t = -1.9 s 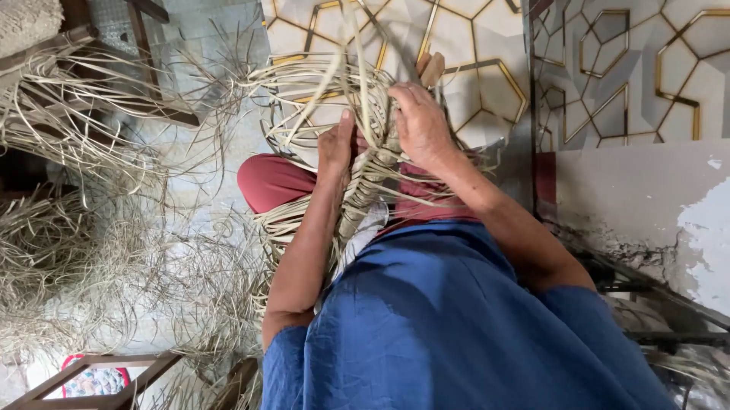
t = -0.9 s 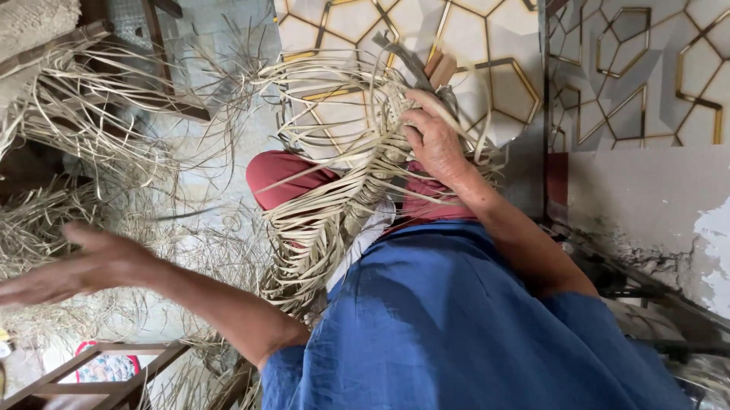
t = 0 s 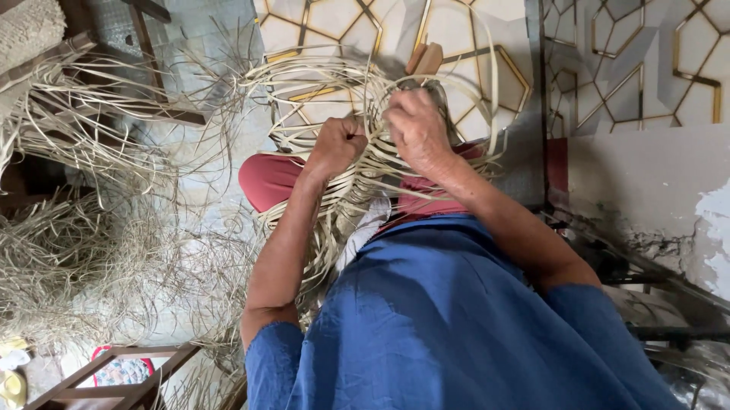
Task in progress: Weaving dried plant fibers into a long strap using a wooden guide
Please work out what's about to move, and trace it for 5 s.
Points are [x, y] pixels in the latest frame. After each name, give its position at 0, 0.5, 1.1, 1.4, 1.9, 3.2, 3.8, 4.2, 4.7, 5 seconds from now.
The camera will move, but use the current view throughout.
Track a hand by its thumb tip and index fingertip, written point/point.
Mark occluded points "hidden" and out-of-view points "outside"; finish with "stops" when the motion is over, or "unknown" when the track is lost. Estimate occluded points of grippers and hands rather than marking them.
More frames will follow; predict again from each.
left hand: [365, 143]/[369, 146] [363, 139]/[369, 142] [370, 137]/[368, 144] [370, 141]/[369, 144] [369, 138]/[367, 143] [373, 135]/[366, 140] [372, 132]/[374, 136] [374, 127]/[371, 135] [380, 123]/[370, 137] [380, 127]/[376, 129]
right hand: [389, 121]/[387, 121] [370, 121]/[377, 122] [381, 141]/[387, 143] [396, 152]/[397, 148] [383, 101]/[369, 86] [397, 120]/[383, 113] [379, 118]/[372, 115] [381, 139]/[385, 134] [639, 11]/[696, 20] [427, 151]/[419, 137]

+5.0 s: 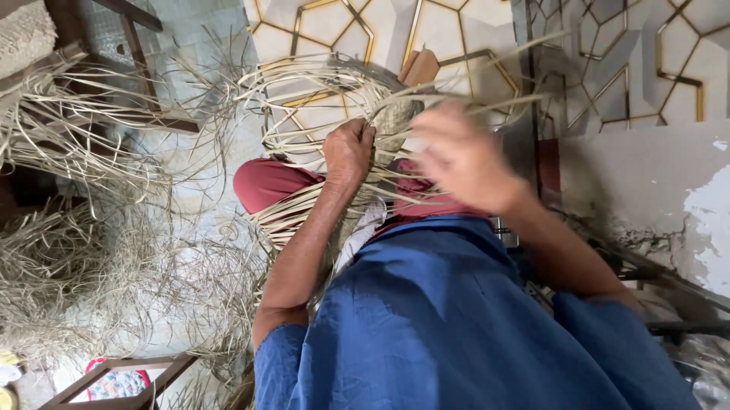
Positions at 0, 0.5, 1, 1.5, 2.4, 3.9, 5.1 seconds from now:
left hand: [373, 130]/[369, 133] [374, 129]/[369, 134] [280, 59]/[271, 78] [368, 149]/[359, 156] [359, 149]/[366, 142] [374, 143]/[355, 155] [365, 130]/[352, 142]
right hand: [420, 152]/[412, 139] [393, 172]/[403, 173] [393, 171]/[404, 172] [388, 140]/[384, 128] [379, 148]/[381, 143] [392, 114]/[422, 71] [379, 141]/[386, 131]

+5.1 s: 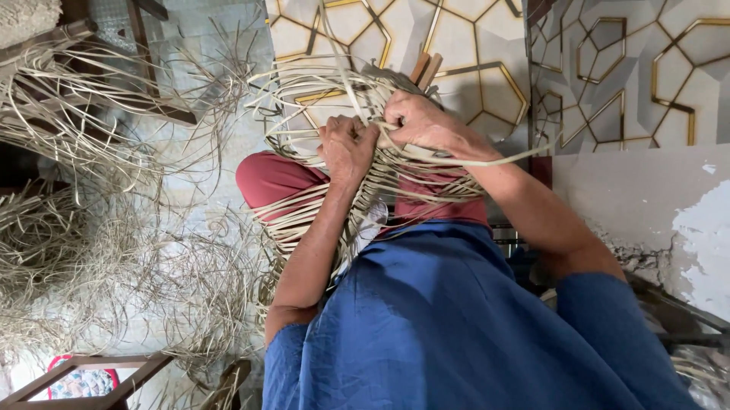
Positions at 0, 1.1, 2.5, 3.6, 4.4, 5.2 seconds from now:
left hand: [376, 130]/[362, 140] [403, 141]/[403, 134] [373, 144]/[372, 147] [368, 143]/[376, 144] [378, 144]/[377, 146] [377, 140]/[378, 147]
right hand: [390, 141]/[398, 132] [411, 92]/[399, 101] [395, 132]/[393, 115] [386, 146]/[392, 145] [398, 144]/[398, 158] [386, 128]/[382, 123]

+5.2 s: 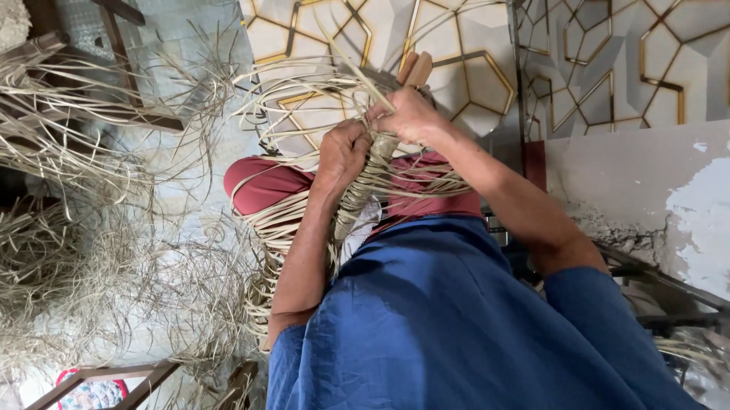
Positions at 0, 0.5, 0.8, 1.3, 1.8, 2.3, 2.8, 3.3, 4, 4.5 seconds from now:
left hand: [365, 139]/[367, 145] [370, 129]/[365, 147] [370, 133]/[362, 146] [373, 137]/[365, 145] [371, 134]/[370, 140] [373, 126]/[367, 142] [377, 126]/[373, 140] [381, 130]/[376, 128] [327, 68]/[312, 85] [380, 128]/[366, 131]
right hand: [373, 126]/[369, 121] [390, 156]/[386, 151] [392, 124]/[392, 118] [388, 115]/[374, 110] [374, 123]/[378, 119] [384, 145]/[384, 140] [610, 21]/[610, 11] [388, 175]/[407, 143] [395, 174]/[402, 174] [392, 177]/[399, 179]

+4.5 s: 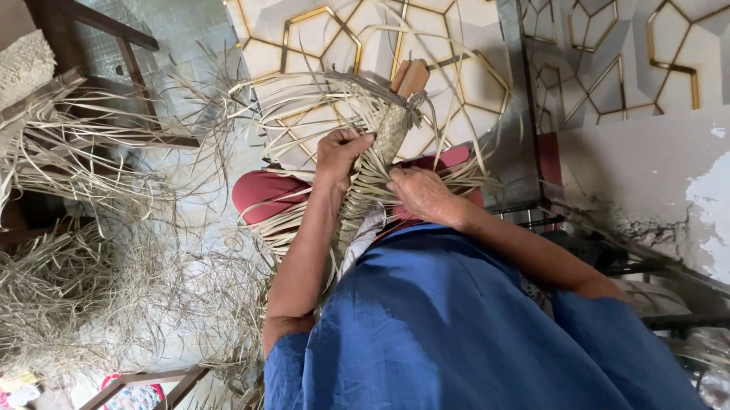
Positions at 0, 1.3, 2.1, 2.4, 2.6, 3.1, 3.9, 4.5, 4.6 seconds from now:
left hand: [372, 135]/[360, 139] [375, 130]/[370, 130] [318, 122]/[308, 109] [355, 131]/[349, 134] [356, 132]/[346, 134] [365, 147]/[365, 153] [356, 150]/[362, 151] [366, 142]/[366, 147] [366, 144]/[363, 150]
right hand: [387, 182]/[395, 183] [379, 137]/[374, 135] [378, 151]/[362, 124] [381, 156]/[367, 122] [385, 161]/[371, 124] [399, 148]/[386, 135] [358, 130]/[359, 123] [373, 163]/[379, 153] [374, 163]/[379, 150]

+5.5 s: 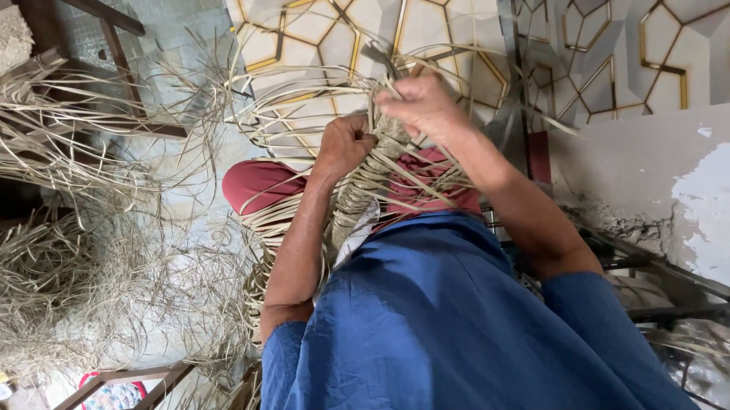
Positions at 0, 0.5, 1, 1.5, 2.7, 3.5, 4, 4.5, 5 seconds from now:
left hand: [368, 139]/[361, 144] [368, 128]/[369, 142] [373, 135]/[366, 143] [378, 139]/[374, 141] [371, 129]/[368, 140] [361, 126]/[359, 134] [357, 124]/[350, 144] [362, 124]/[359, 125] [176, 1]/[179, 3]
right hand: [382, 107]/[377, 107] [387, 148]/[384, 141] [395, 157]/[400, 157] [386, 104]/[374, 98] [378, 113]/[380, 112] [402, 119]/[405, 112] unknown

